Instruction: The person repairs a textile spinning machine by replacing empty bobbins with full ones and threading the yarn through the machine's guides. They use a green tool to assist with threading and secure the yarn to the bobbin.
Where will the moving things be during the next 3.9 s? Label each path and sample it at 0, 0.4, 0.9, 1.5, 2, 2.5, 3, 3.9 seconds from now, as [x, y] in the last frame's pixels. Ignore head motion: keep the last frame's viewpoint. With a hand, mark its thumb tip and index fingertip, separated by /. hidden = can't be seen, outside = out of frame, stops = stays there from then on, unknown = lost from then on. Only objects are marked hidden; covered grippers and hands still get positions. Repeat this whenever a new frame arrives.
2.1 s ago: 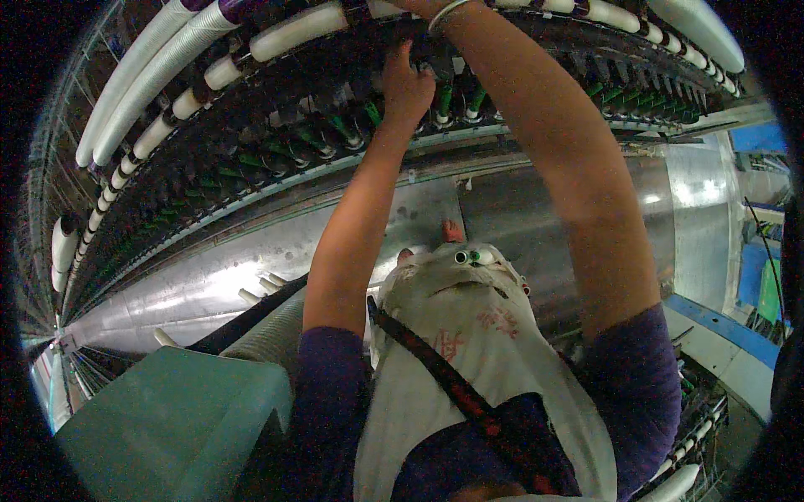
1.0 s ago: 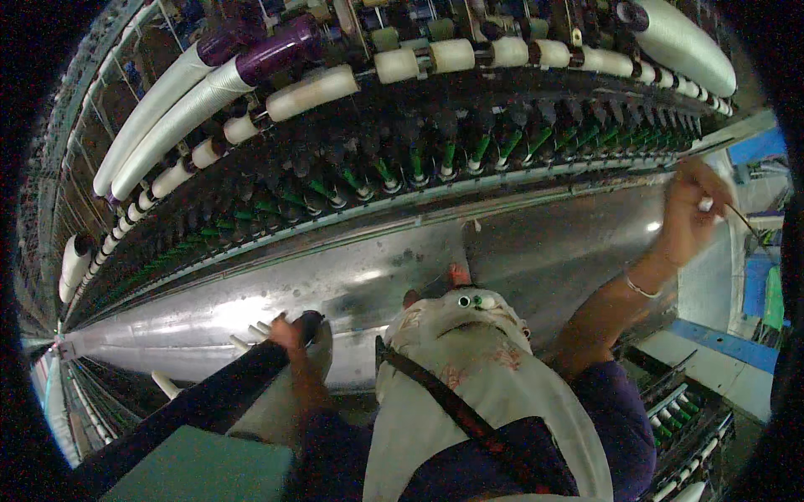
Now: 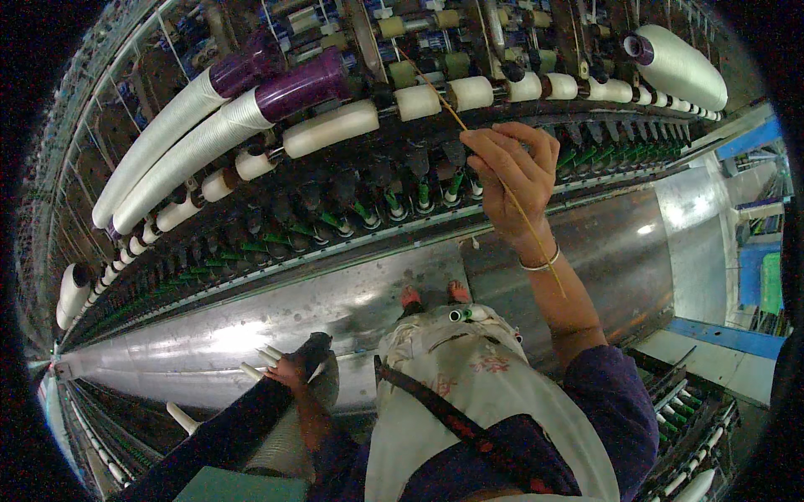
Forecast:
thin wooden stick: [484, 153] [415, 71] [308, 2] [305, 62] [377, 68] hidden hidden hidden
left hand: [290, 357]/[276, 356] [302, 356]/[289, 353] [309, 341]/[296, 338] [342, 292]/[331, 283] [362, 365]/[347, 350] [305, 371]/[277, 364] [320, 454]/[311, 452] [207, 456]/[206, 455]
right hand: [469, 157]/[470, 135] [419, 87]/[423, 72] [350, 46]/[377, 44] [347, 83]/[364, 76] [386, 74]/[387, 70] [447, 74]/[444, 55] [278, 473]/[277, 473] [85, 437]/[90, 438]

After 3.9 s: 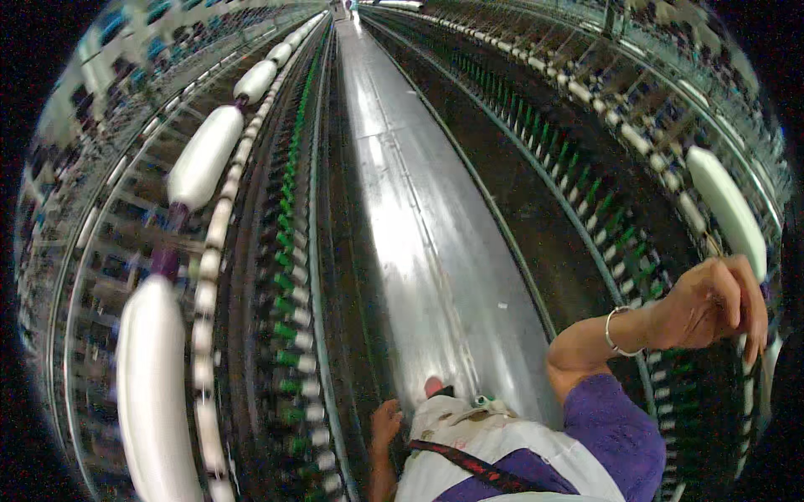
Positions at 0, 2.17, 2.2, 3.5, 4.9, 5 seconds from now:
left hand: [401, 411]/[395, 399] [344, 74]/[344, 75] [344, 73]/[344, 74] [345, 60]/[345, 61] [361, 32]/[363, 32] [362, 31]/[364, 31]
right hand: [761, 314]/[746, 350] [387, 52]/[388, 53] [386, 53]/[387, 54] [362, 39]/[362, 40] [392, 6]/[393, 5] [397, 6]/[398, 5]

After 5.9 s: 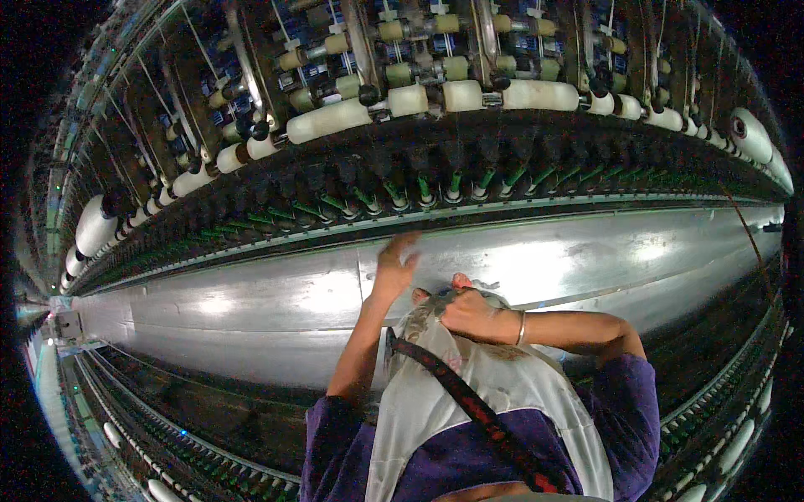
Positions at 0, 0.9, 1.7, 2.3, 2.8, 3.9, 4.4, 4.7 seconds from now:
green bobbin with white yarn: [455, 183] [426, 186] [425, 190] stops
white clearer roller: [379, 108] [240, 93] [222, 119] stops
left hand: [412, 256]/[410, 235] [265, 87]/[259, 50] [443, 213]/[431, 185] [394, 107]/[406, 109] [391, 137]/[401, 131] [382, 115]/[392, 112] [377, 255]/[383, 253] [376, 331]/[371, 337]
right hand: [455, 321]/[459, 320] [430, 182]/[421, 180] [410, 98]/[406, 100] [419, 130]/[417, 143] [423, 96]/[424, 105] [408, 119]/[412, 126] [453, 202]/[449, 199] [437, 207]/[433, 207]

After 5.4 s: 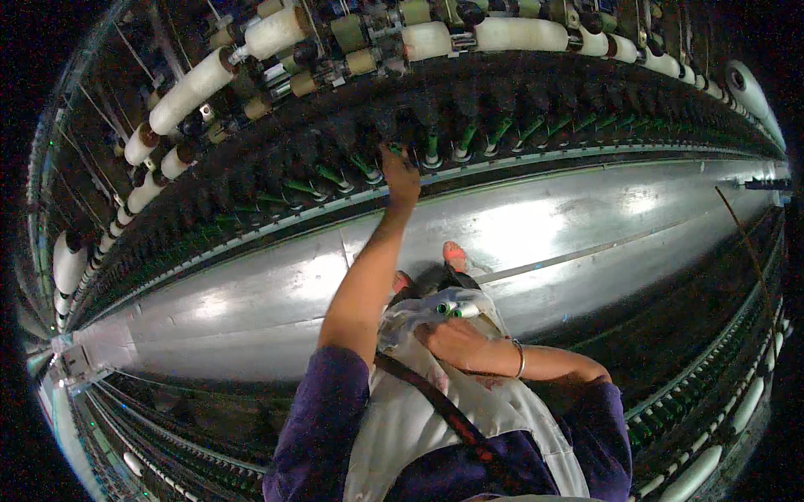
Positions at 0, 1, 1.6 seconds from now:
green bobbin with white yarn: [397, 153] [326, 280] [318, 281]
left hand: [403, 145]/[380, 130] [303, 279]/[293, 273] [303, 279]/[291, 270]
right hand: [431, 343]/[431, 339] [405, 216]/[413, 211] [395, 269]/[393, 257]

